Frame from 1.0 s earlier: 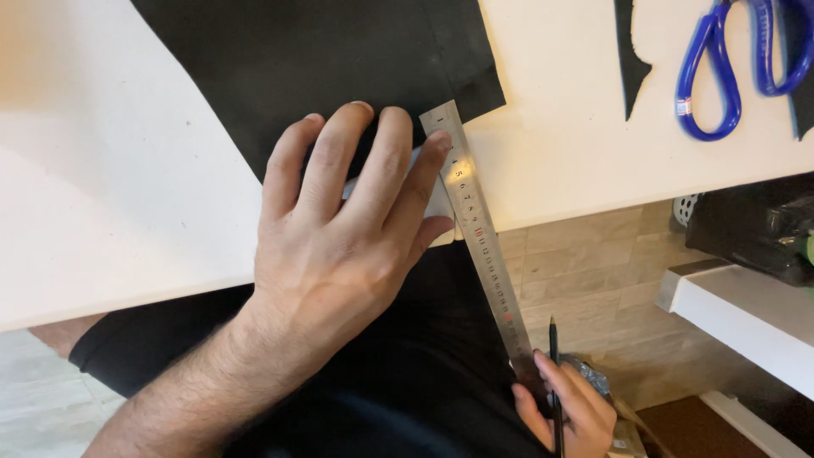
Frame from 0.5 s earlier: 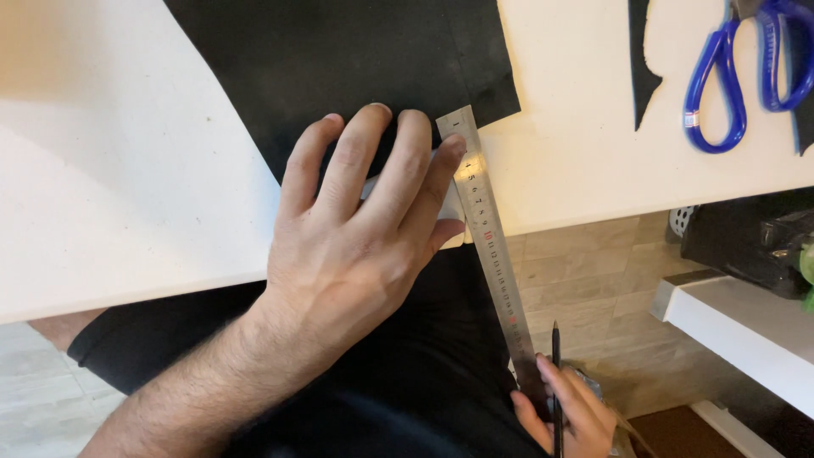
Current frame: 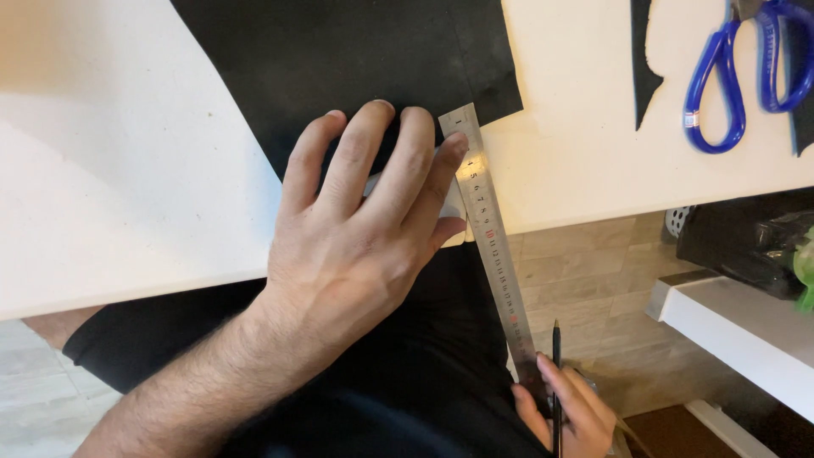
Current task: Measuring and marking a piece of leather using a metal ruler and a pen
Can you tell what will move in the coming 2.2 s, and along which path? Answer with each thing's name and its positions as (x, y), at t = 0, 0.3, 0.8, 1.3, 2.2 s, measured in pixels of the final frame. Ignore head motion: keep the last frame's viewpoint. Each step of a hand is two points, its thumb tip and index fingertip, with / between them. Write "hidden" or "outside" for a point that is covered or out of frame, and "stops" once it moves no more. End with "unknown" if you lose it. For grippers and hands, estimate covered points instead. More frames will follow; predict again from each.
left hand: (476, 198)/(446, 135) (478, 198)/(447, 135) (483, 215)/(451, 133) (483, 212)/(451, 132) (487, 219)/(452, 136)

